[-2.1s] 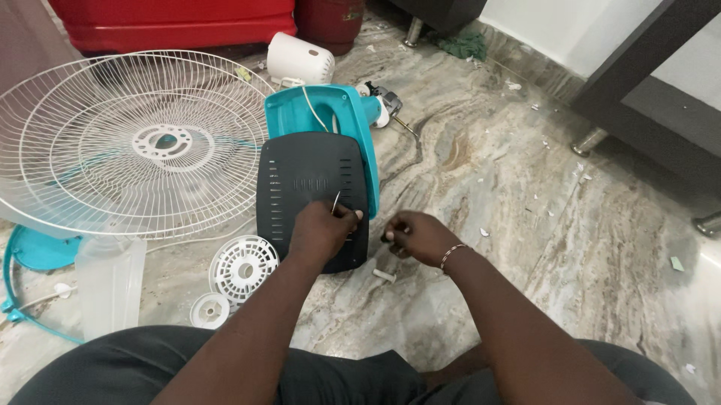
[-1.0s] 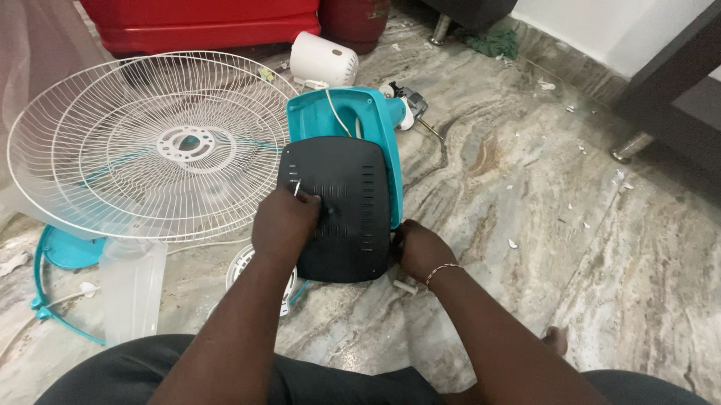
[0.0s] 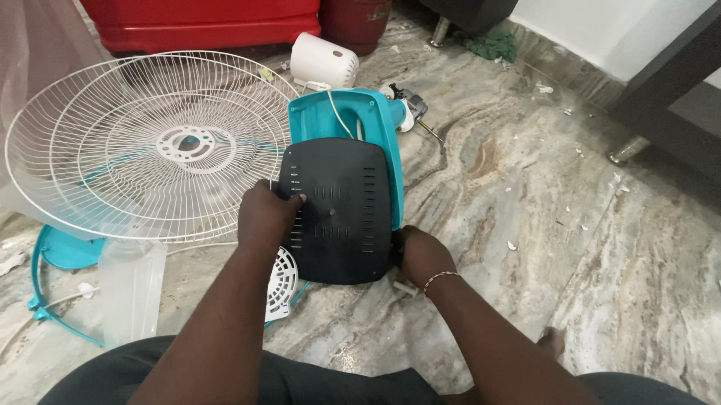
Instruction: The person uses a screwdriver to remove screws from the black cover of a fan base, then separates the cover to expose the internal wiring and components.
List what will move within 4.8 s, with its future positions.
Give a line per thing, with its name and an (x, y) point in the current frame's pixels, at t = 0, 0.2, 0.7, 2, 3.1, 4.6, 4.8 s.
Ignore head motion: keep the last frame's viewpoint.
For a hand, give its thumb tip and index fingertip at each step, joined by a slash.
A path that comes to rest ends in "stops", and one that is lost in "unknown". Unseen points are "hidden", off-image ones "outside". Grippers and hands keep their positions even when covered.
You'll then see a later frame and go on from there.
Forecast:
black vented base cover: (333, 210) (333, 211) (324, 204) (190, 164) (200, 169) stops
teal fan base with wiring and motor: (347, 130) (347, 130) (347, 130) (346, 154) (373, 138) (359, 67) (334, 76)
yellow-handled screwdriver: (262, 206) (260, 213) (256, 234) (209, 215) (351, 218) (363, 98) (351, 89)
left hand: (303, 198)/(280, 196) (303, 198)/(280, 195) (277, 177)/(274, 190) (164, 187)/(168, 193) (342, 176)/(350, 167) (339, 125)/(350, 117) (340, 127)/(352, 125)
right hand: (398, 253)/(398, 241) (395, 255)/(394, 238) (394, 258)/(391, 241) (384, 217)/(391, 204) (423, 187)/(452, 155) (375, 117)/(374, 92) (354, 97)/(354, 77)

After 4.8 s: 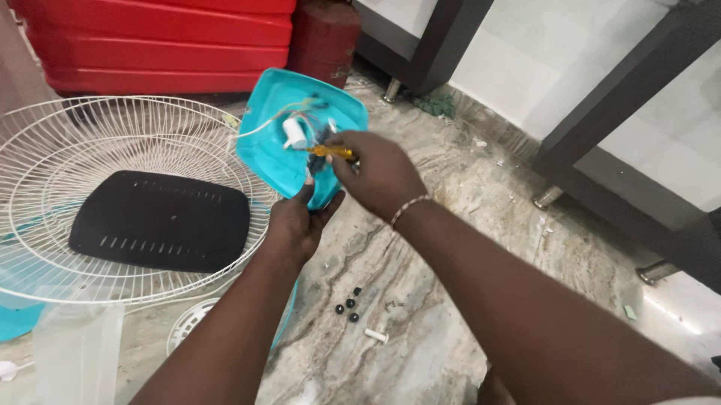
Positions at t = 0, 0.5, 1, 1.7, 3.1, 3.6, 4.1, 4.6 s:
teal fan base with wiring and motor: (302, 135) (303, 141) (323, 126) (328, 124) (340, 121) stops
yellow-handled screwdriver: (327, 151) (329, 124) (329, 133) (342, 108) (332, 120) (320, 117) (324, 106) (330, 103)
left hand: (307, 180)/(317, 178) (330, 196)/(321, 183) (325, 184)/(311, 159) (336, 165)/(320, 152) (341, 169)/(317, 162) stops
right hand: (330, 158)/(329, 140) (317, 126)/(329, 121) (313, 132)/(334, 122) (326, 106)/(352, 98) (320, 130)/(331, 108) (322, 137)/(318, 123) (319, 118)/(329, 101) (330, 101)/(342, 99)

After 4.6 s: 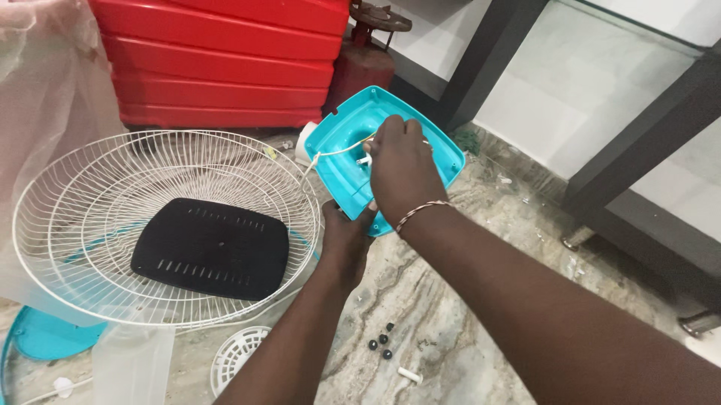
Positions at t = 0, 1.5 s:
right hand: (372, 140)/(384, 138) (352, 156)/(364, 129)

